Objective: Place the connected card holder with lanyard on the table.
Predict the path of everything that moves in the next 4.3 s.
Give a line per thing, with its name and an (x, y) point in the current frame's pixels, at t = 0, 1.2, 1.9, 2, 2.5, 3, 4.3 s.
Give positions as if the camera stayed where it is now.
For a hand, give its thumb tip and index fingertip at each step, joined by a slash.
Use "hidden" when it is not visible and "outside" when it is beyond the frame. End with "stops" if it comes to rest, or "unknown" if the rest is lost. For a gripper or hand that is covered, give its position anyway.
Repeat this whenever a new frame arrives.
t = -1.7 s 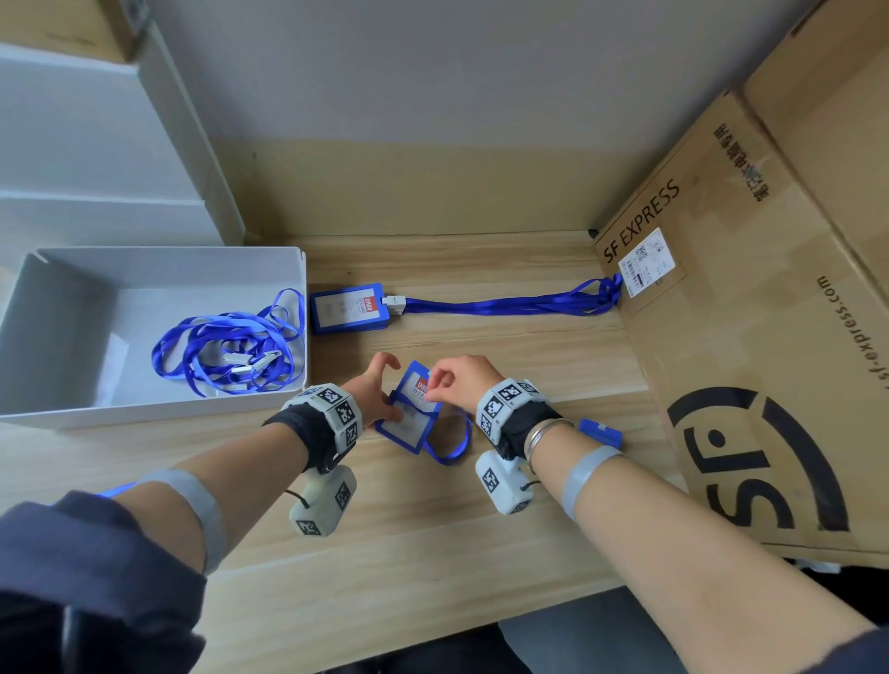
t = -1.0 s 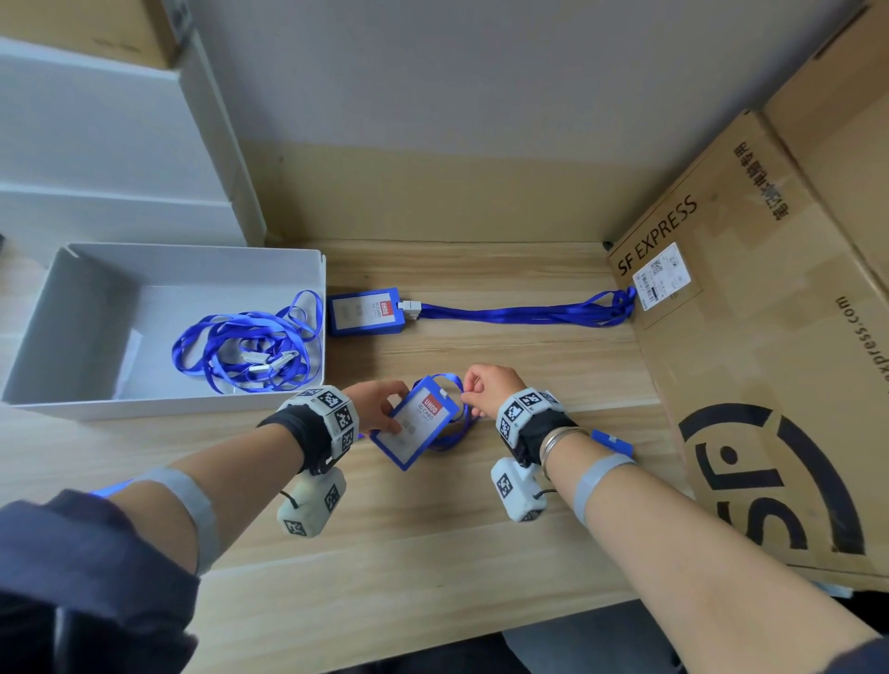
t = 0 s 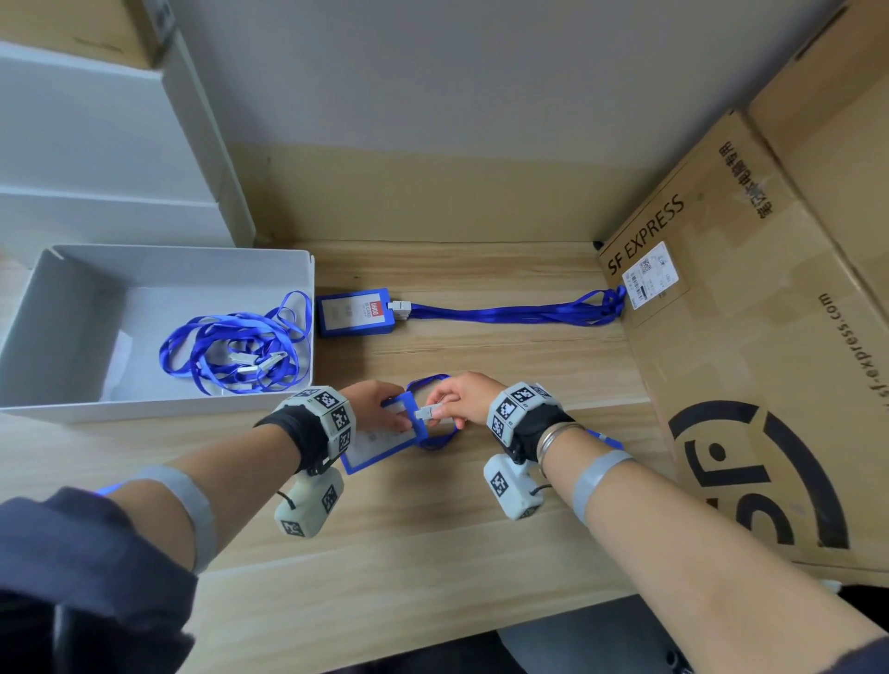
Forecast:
blue card holder with white and red insert: (382, 435) (372, 441) (375, 440) (375, 439) (353, 455) (331, 463) (243, 493)
coiled blue lanyard: (436, 417) (430, 426) (431, 426) (431, 427) (437, 402) (435, 379) hidden
left hand: (410, 422)/(399, 417) (415, 423)/(411, 416) (415, 417)/(404, 408) (415, 416)/(404, 406) (378, 434)/(378, 417) (354, 446)/(353, 436) (269, 468)/(274, 456)
right hand: (434, 412)/(430, 414) (420, 418)/(421, 418) (423, 411)/(427, 413) (420, 410)/(424, 412) (425, 455)/(433, 431) (433, 402)/(435, 403) (314, 337)/(303, 338)

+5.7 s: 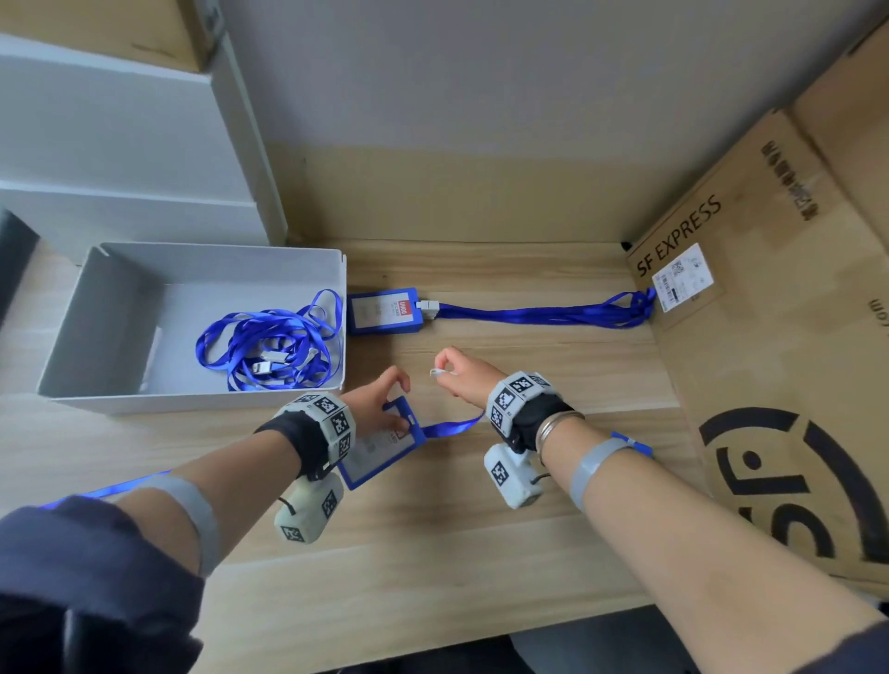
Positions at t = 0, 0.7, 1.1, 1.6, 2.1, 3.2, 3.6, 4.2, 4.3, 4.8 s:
blue card holder with white and red insert: (379, 445) (393, 444) (397, 436) (396, 432) (411, 427) (407, 428) (421, 406) (424, 357) (418, 345) (401, 306)
long blue lanyard with white clip: (447, 428) (451, 429) (452, 430) (452, 440) (460, 440) (458, 442) (445, 439) (487, 401) (536, 400) (538, 306)
left hand: (408, 422)/(404, 394) (439, 410)/(427, 425) (435, 409)/(432, 415) (421, 408)/(424, 387) (436, 406)/(428, 400) (436, 407)/(425, 397) (447, 408)/(439, 367) (443, 383)/(438, 328) (438, 369)/(434, 314) (419, 323)/(412, 278)
right hand: (436, 370)/(440, 376) (438, 411)/(433, 405) (439, 409)/(436, 409) (448, 408)/(456, 411) (449, 406)/(436, 399) (448, 407)/(443, 400) (460, 386)/(454, 384) (512, 385)/(537, 387) (532, 372)/(555, 376) (623, 313)/(623, 315)

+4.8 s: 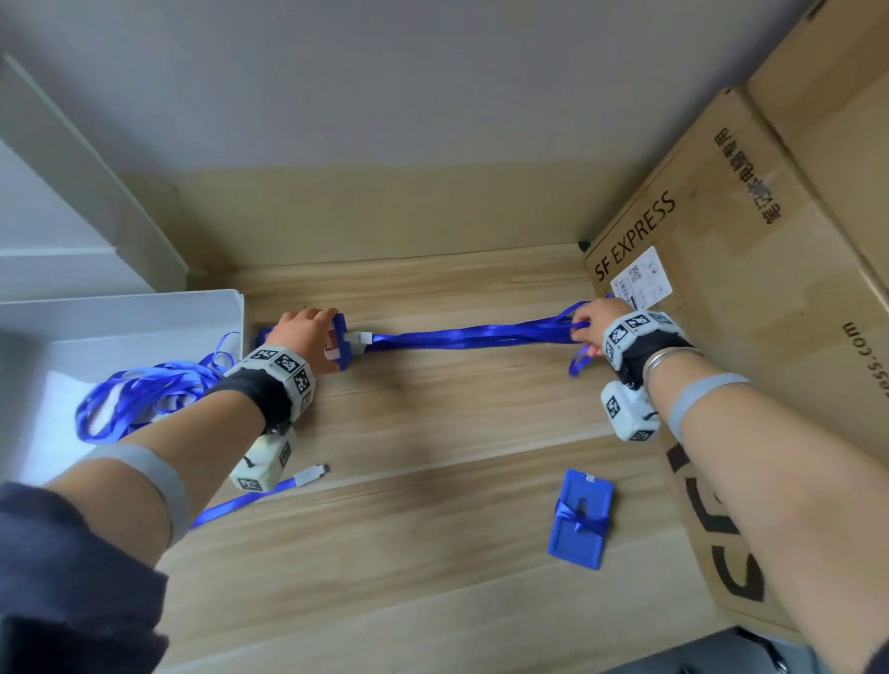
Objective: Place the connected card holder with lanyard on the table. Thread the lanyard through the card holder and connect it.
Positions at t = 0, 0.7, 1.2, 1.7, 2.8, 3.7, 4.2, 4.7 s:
blue card holder with white and red insert: (322, 343) (319, 346) (293, 351) (300, 350) stops
plain blue card holder: (581, 518) (581, 518) (581, 518) (585, 545) (339, 525) (331, 535) (325, 539) (323, 564)
coiled blue lanyard: (579, 520) (579, 520) (579, 520) (578, 520) (363, 477) (362, 482) (369, 474) (385, 483)
left hand: (341, 364)/(333, 310) (336, 366)/(329, 312) (363, 358)/(369, 335) (380, 438)/(395, 433) (356, 481)/(355, 466) (352, 485)/(349, 476) (342, 489)/(346, 474) (329, 524)/(347, 465)
right hand: (575, 333)/(575, 336) (599, 334)/(593, 309) (588, 345)/(586, 351) (569, 483)/(565, 471) (374, 464)/(371, 444) (390, 466)/(383, 465) (413, 463)/(411, 453) (441, 435)/(438, 431)

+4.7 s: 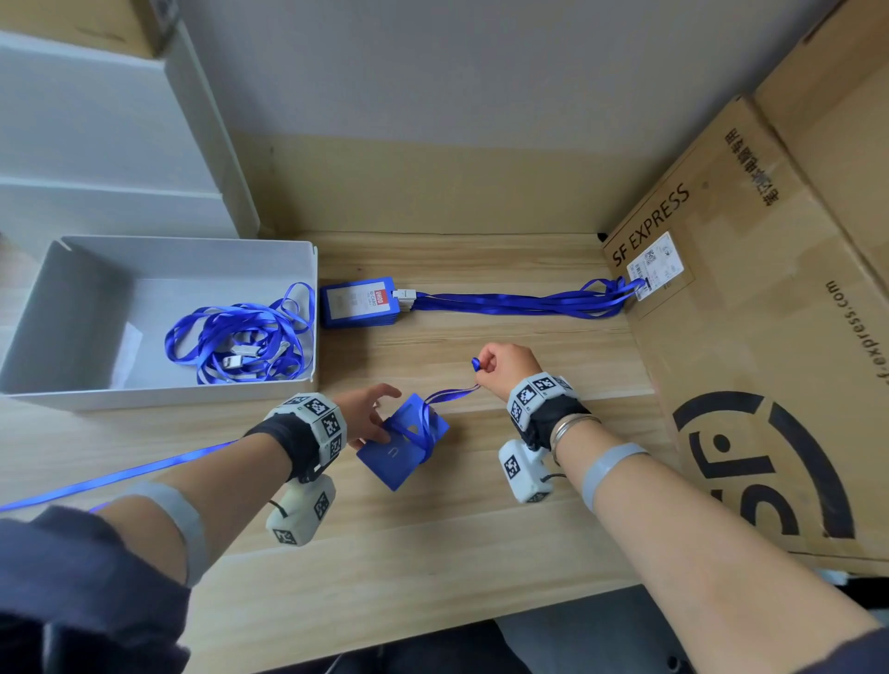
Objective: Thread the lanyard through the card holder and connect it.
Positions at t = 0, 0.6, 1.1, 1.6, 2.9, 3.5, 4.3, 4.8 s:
plain blue card holder: (403, 441) (403, 430) (395, 435) (386, 437) (373, 439) (372, 439) (358, 445) (335, 449)
coiled blue lanyard: (433, 410) (402, 416) (425, 388) (423, 381) (417, 387) (416, 397) (436, 397) (425, 395)
left hand: (384, 440)/(397, 398) (392, 428)/(395, 379) (378, 435)/(384, 409) (368, 427)/(382, 413) (413, 423)/(412, 423) (422, 413)/(399, 413) (390, 423)/(384, 414) (364, 425)/(357, 418)
right hand: (481, 375)/(478, 372) (404, 419)/(412, 405) (448, 397)/(446, 397) (434, 412)/(428, 413) (421, 413)/(421, 420) (418, 409)/(428, 419) (442, 432)/(451, 375) (448, 409)/(449, 410)

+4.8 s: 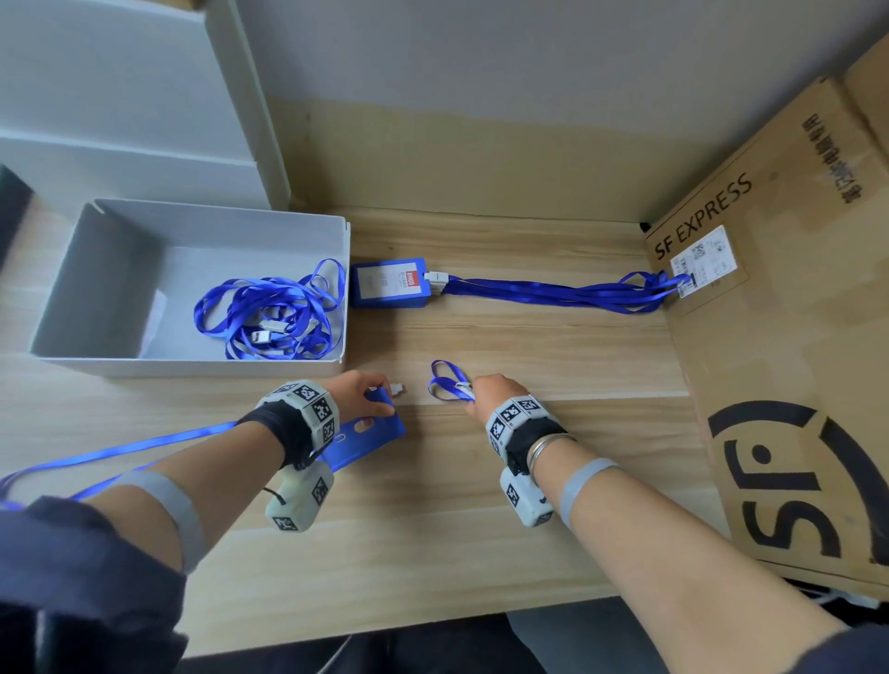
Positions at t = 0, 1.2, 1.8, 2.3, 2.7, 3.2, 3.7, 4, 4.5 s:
plain blue card holder: (361, 432) (271, 435) (314, 438) (357, 443) (387, 427) (402, 430) (398, 424) (398, 416) (407, 418)
coiled blue lanyard: (451, 382) (265, 303) (265, 303) (265, 303) hidden hidden hidden hidden hidden
long blue lanyard with white clip: (132, 447) (132, 447) (156, 444) (211, 431) (450, 439) (452, 444) stops
left hand: (391, 410)/(385, 403) (302, 407)/(293, 410) (339, 404)/(350, 392) (391, 412)/(391, 415) (415, 395)/(414, 386) (447, 402)/(434, 416) (416, 399)/(436, 401) (418, 398)/(423, 388) (430, 396)/(428, 397)
right hand: (476, 399)/(477, 399) (346, 291)/(335, 289) (397, 407)/(390, 387) (414, 364)/(412, 366) (452, 393)/(455, 401) (442, 396)/(443, 407) (446, 392)/(451, 402) (453, 385)/(459, 394) (448, 394)/(432, 392)

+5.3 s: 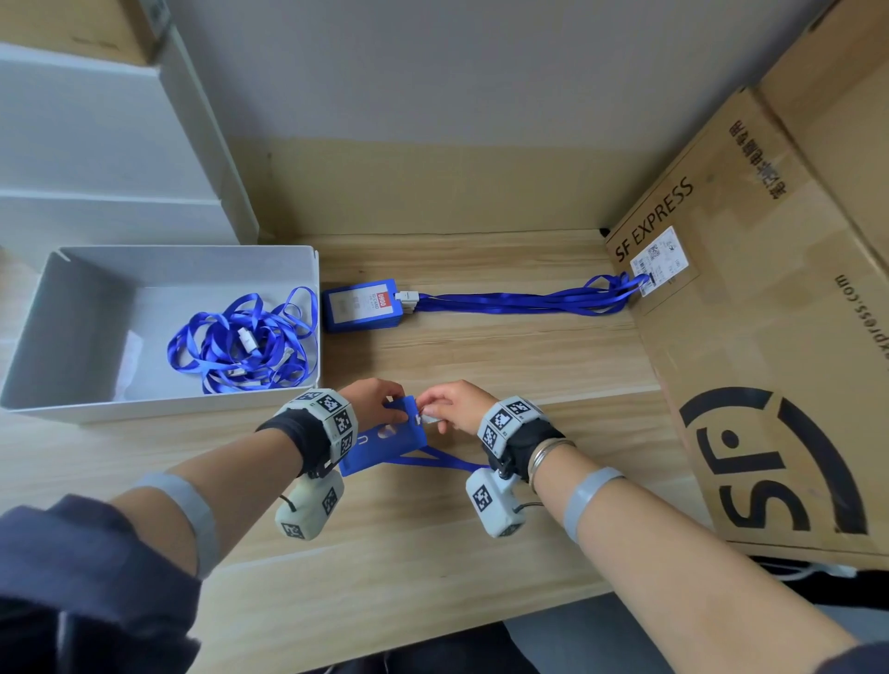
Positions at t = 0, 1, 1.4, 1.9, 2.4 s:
plain blue card holder: (382, 439) (403, 400) (396, 359) (380, 296) (377, 299)
long blue lanyard with white clip: (439, 460) (428, 455) (452, 434) (513, 293) (513, 304)
left hand: (404, 416)/(399, 415) (418, 431)/(417, 371) (403, 384)/(403, 331) (388, 317)/(384, 269) (385, 321)/(381, 274)
right hand: (425, 408)/(413, 408) (440, 388)/(429, 389) (483, 379)/(481, 373) (601, 287)/(597, 287) (621, 302)/(615, 292)

